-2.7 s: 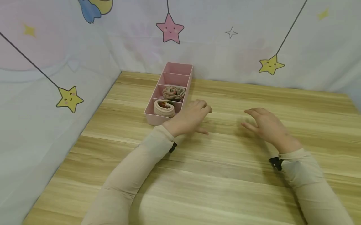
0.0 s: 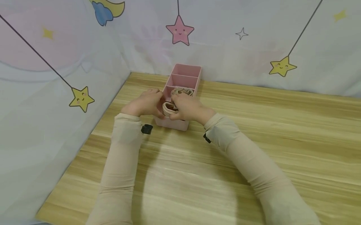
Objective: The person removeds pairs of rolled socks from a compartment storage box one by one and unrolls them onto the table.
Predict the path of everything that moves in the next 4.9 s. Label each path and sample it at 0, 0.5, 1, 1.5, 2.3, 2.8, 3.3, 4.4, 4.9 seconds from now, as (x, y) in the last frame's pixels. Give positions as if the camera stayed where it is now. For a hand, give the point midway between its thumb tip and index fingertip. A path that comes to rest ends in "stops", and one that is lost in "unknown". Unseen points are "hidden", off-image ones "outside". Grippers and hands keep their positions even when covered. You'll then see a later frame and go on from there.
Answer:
cream striped sock with maroon cuff and green toe: (170, 108) (172, 106) (174, 103) (178, 100) (201, 112) (209, 128) (220, 129) (226, 129) (227, 126)
cream striped sock with maroon cuff and green toe: (170, 108) (172, 106) (174, 103) (178, 100) (201, 112) (209, 128) (220, 129) (226, 129) (227, 126)
left hand: (162, 110) (162, 110) (166, 106) (168, 105) (179, 105) (191, 110) (209, 125) (222, 127) (221, 123)
right hand: (170, 111) (170, 105) (173, 99) (177, 95) (200, 106) (209, 120) (221, 121) (229, 127) (227, 126)

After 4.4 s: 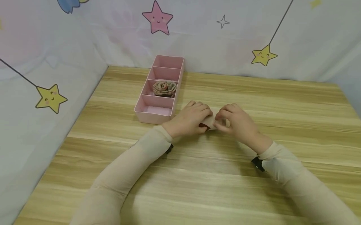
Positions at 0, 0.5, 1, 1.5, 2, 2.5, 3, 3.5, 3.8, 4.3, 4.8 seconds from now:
cream striped sock with maroon cuff and green toe: (210, 123) (211, 120) (208, 121) (212, 116) (210, 112) (209, 111) stops
cream striped sock with maroon cuff and green toe: (210, 123) (211, 120) (208, 121) (212, 116) (210, 112) (209, 111) stops
left hand: (205, 122) (204, 118) (200, 119) (200, 118) (200, 124) (199, 128) stops
right hand: (213, 121) (211, 120) (209, 121) (209, 112) (209, 104) (210, 106) (209, 110) (208, 104) (209, 100) (210, 94) (212, 94)

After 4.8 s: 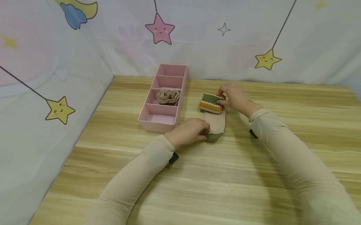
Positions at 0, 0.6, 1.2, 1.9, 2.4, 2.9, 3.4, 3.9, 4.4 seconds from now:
left hand: (203, 136) (203, 136) (203, 137) (203, 141) (202, 143) (201, 143) stops
right hand: (215, 100) (211, 101) (209, 109) (211, 97) (214, 89) (212, 89) (208, 93) (209, 95) (211, 85)

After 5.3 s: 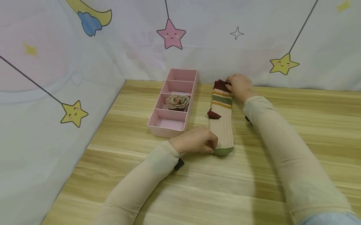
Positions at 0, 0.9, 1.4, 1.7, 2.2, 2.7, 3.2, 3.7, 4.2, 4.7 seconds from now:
cream striped sock with maroon cuff and green toe: (222, 118) (222, 118) (222, 118) (222, 118) (222, 118) (223, 115) (225, 111) (239, 113) (247, 117) (247, 122)
left hand: (209, 150) (209, 151) (210, 146) (210, 149) (208, 149) (209, 146) (215, 143) (229, 146) (239, 152) (239, 156)
right hand: (222, 85) (226, 84) (228, 86) (228, 87) (228, 87) (227, 83) (233, 77) (244, 77) (252, 82) (252, 87)

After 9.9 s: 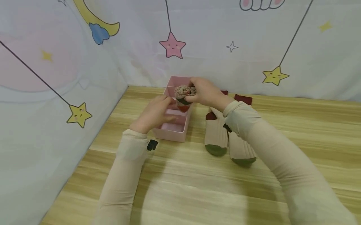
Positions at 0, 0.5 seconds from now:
rolled pair of argyle socks: (184, 97) (204, 97)
left hand: (174, 111) (188, 111)
right hand: (184, 95) (203, 95)

